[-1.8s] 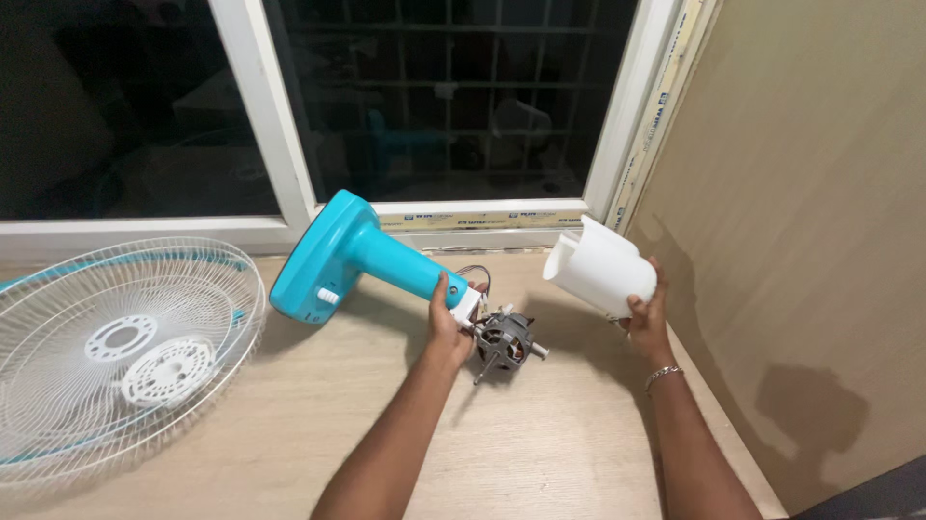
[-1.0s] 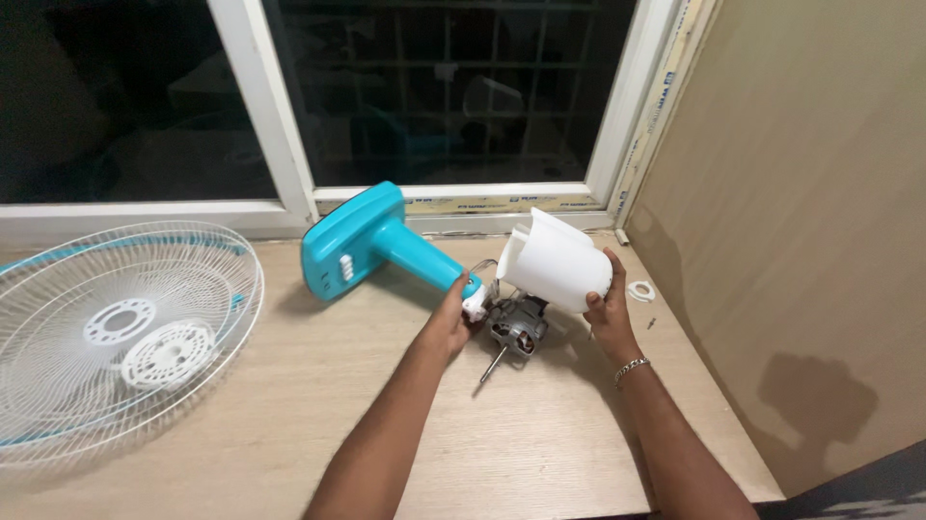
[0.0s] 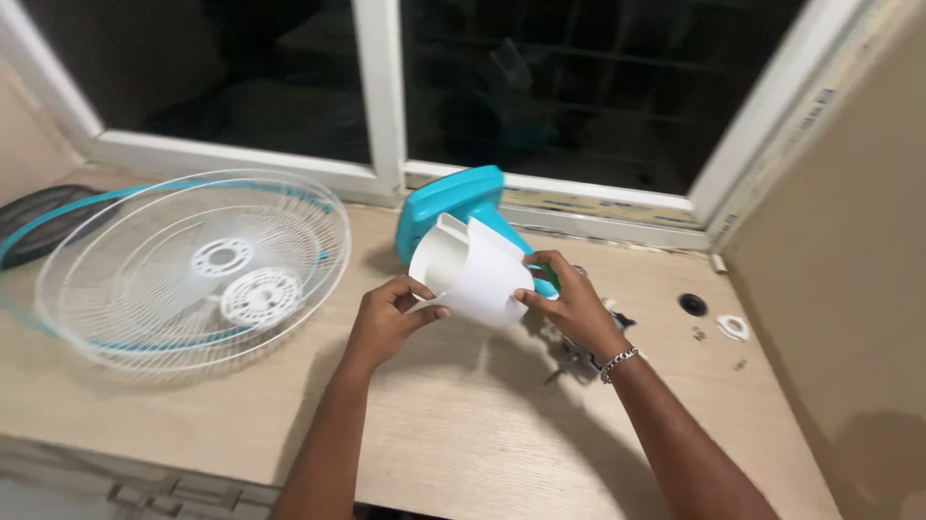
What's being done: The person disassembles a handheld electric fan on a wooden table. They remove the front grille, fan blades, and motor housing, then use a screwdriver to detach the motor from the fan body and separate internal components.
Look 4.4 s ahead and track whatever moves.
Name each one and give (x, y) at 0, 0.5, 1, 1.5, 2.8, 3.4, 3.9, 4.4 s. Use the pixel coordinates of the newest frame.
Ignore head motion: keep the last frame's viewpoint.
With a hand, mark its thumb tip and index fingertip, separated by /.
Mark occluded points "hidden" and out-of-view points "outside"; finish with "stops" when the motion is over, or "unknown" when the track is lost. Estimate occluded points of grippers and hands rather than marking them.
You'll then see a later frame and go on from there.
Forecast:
teal fan stand with motor: (488, 221) (488, 221) (488, 221) (488, 221) (520, 242) (497, 244) (465, 245) (451, 246)
white plastic motor housing: (472, 272) (277, 219) (182, 227) (189, 229) (312, 212) stops
green-handled screwdriver: (541, 274) (446, 273) (442, 276) (496, 269) (655, 336) (634, 339) (618, 350) (600, 352)
white oscillation knob: hidden (617, 350) (617, 350) hidden hidden (624, 343) (592, 348) (581, 349)
left hand: (446, 312)/(432, 301) (324, 293)/(313, 284) (237, 290)/(224, 281) (204, 310)/(196, 280) (561, 289)/(558, 291) (536, 284)/(536, 280) (501, 281)/(501, 278) (534, 285)/(525, 265)
right hand: (511, 296)/(525, 261) (411, 300)/(424, 253) (415, 294)/(442, 289) (471, 275)/(488, 272) (625, 346)/(638, 321) (607, 364)/(617, 308) (590, 363)/(603, 358) (576, 367)/(588, 356)

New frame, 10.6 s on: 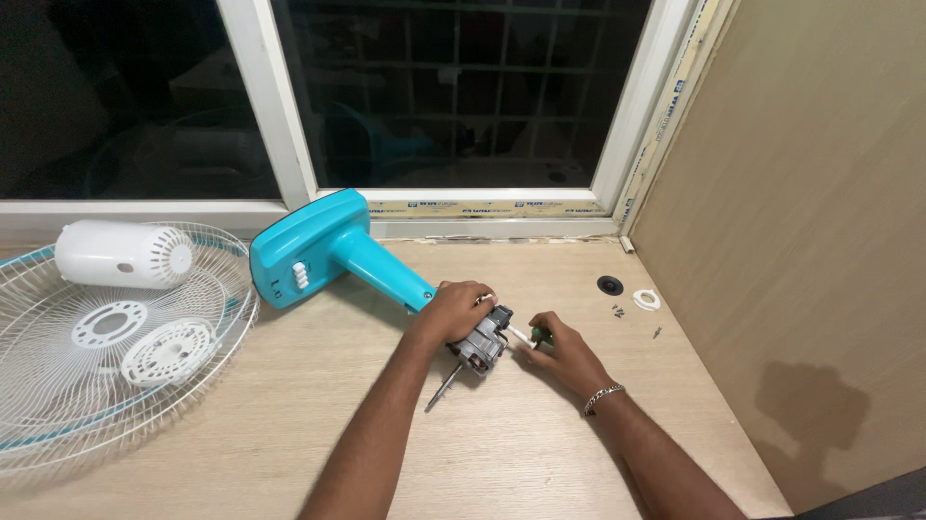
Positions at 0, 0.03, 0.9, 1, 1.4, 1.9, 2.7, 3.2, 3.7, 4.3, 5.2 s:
green-handled screwdriver: (540, 335) (540, 336) (540, 338) (540, 340) (538, 338) (535, 339) (538, 344) (550, 333) (534, 346) (553, 359) (553, 359)
white oscillation knob: (519, 335) (520, 336) (517, 335) (517, 335) (518, 335) (517, 335) (523, 337) (522, 339) (517, 337) (549, 315) (661, 317)
right hand: (520, 349)/(534, 328) (522, 346)/(534, 327) (523, 346)/(533, 333) (522, 344)/(530, 328) (519, 351)/(530, 334) (526, 342)/(526, 336) (524, 351)/(529, 347) (536, 328)/(536, 318) (516, 367)/(533, 346) (553, 328)/(547, 317) (648, 315)/(663, 315)

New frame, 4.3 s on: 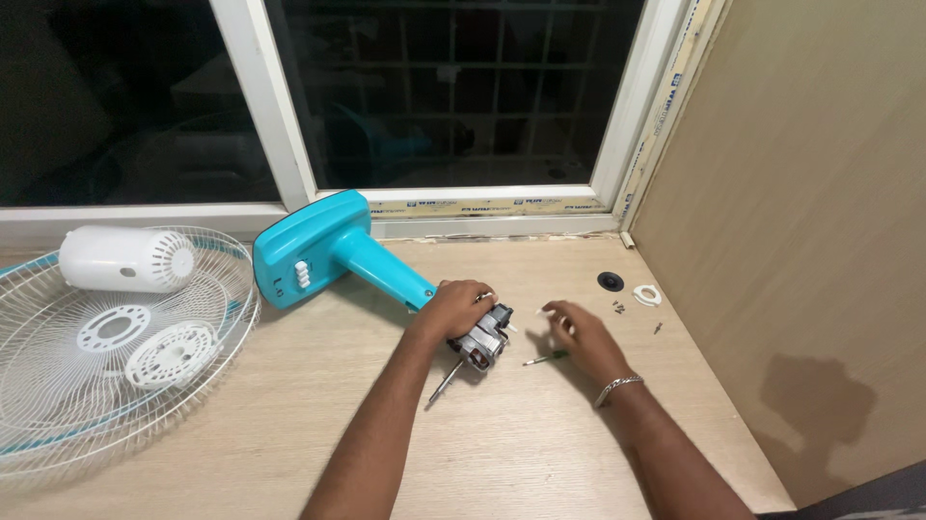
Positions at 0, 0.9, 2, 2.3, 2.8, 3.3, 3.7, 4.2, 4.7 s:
teal fan stand with motor: (379, 267) (376, 266) (380, 266) (378, 265) (385, 272) (397, 283) (395, 289) (396, 290) (402, 283)
green-handled screwdriver: (550, 357) (550, 357) (557, 320) (547, 315) (531, 328) (562, 306) stops
white oscillation knob: (548, 312) (660, 312) stops
left hand: (493, 298)/(491, 300) (493, 294)/(492, 292) (402, 285)/(398, 280) (412, 289)/(405, 280) (429, 293)/(414, 282) (434, 290)/(409, 283) (426, 288)/(420, 291) (453, 297)/(445, 297) (454, 297)/(459, 294)
right hand: (553, 325)/(546, 315) (648, 310)/(662, 310) (564, 320)/(559, 326) (526, 333)/(534, 330) (510, 345)/(524, 324) (542, 319)/(551, 315) (539, 314)/(556, 322) (541, 316)/(551, 318) (541, 315)/(554, 330)

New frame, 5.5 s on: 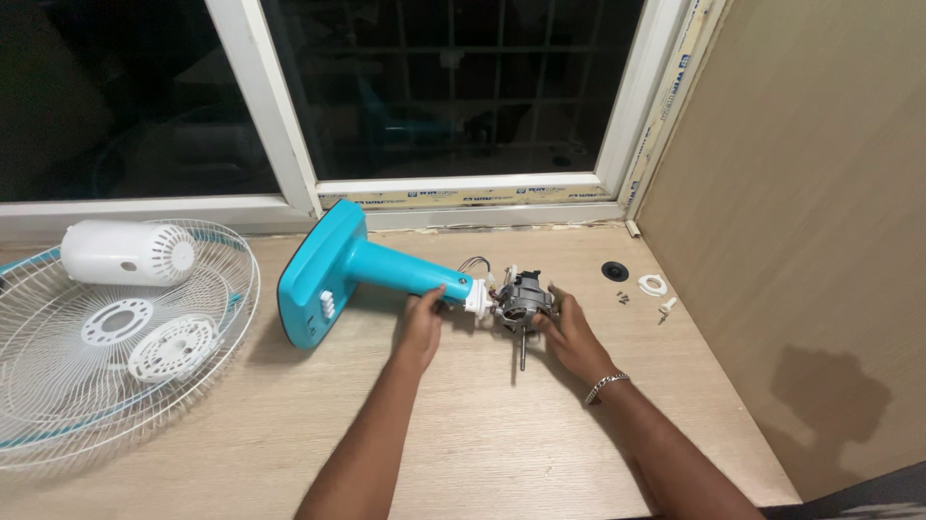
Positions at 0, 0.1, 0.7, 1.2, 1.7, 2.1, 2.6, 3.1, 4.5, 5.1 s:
teal fan stand with motor: (399, 270) (399, 270) (399, 272) (400, 276) (403, 279) (403, 290) (392, 294) stops
green-handled screwdriver: (554, 303) (552, 306) (528, 363) (542, 306) (587, 238) (568, 222) (546, 248) (529, 259) (453, 304) (451, 304)
left hand: (437, 286)/(440, 281) (428, 283)/(425, 274) (423, 282)/(410, 266) (424, 282)/(413, 271) (426, 285)/(420, 273) (421, 288)/(419, 282) (412, 286)/(417, 281) (394, 287)/(412, 282) stops
right hand: (531, 311)/(549, 287) (522, 349)/(545, 283) (528, 359)/(530, 355) (533, 316)/(539, 326) (548, 239)/(577, 254) (533, 229)/(562, 239) (517, 258)/(543, 263) (509, 257)/(522, 270) (452, 312)/(453, 292) (436, 310)/(445, 298)

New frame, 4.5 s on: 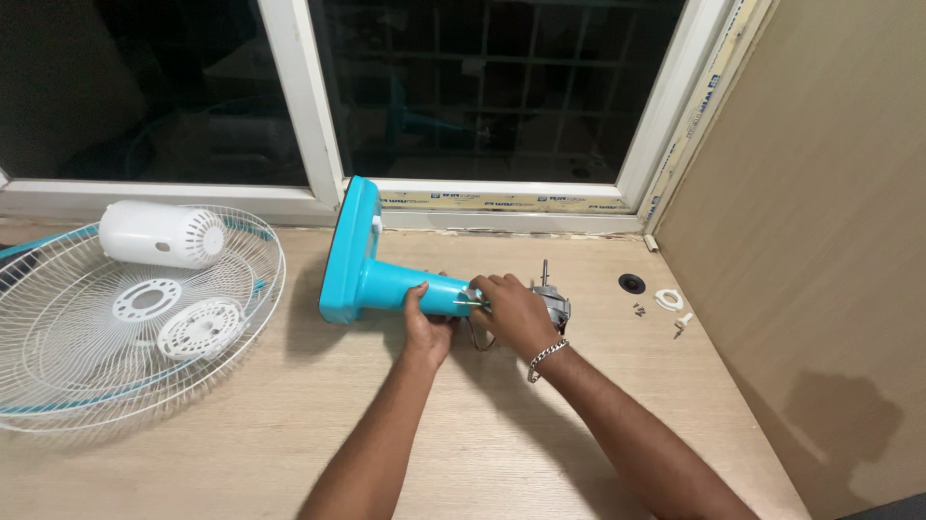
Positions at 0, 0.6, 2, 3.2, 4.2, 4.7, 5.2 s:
green-handled screwdriver: (476, 303) (474, 303) (469, 307) (540, 269) (692, 307) (679, 300) (594, 286)
white wing nut: (473, 296) (471, 295) (472, 289) (524, 271) (671, 316) (667, 321) (663, 326)
left hand: (422, 286)/(429, 275) (421, 285)/(430, 275) (421, 285)/(435, 274) (423, 285)/(441, 275) (433, 279)/(444, 281) (458, 280)/(471, 289) (458, 297)/(465, 295)
right hand: (475, 311)/(476, 291) (460, 308)/(469, 297) (478, 315)/(463, 300) (520, 282)/(523, 268) (673, 313)/(681, 311) (668, 297)/(667, 290) (593, 301)/(593, 264)

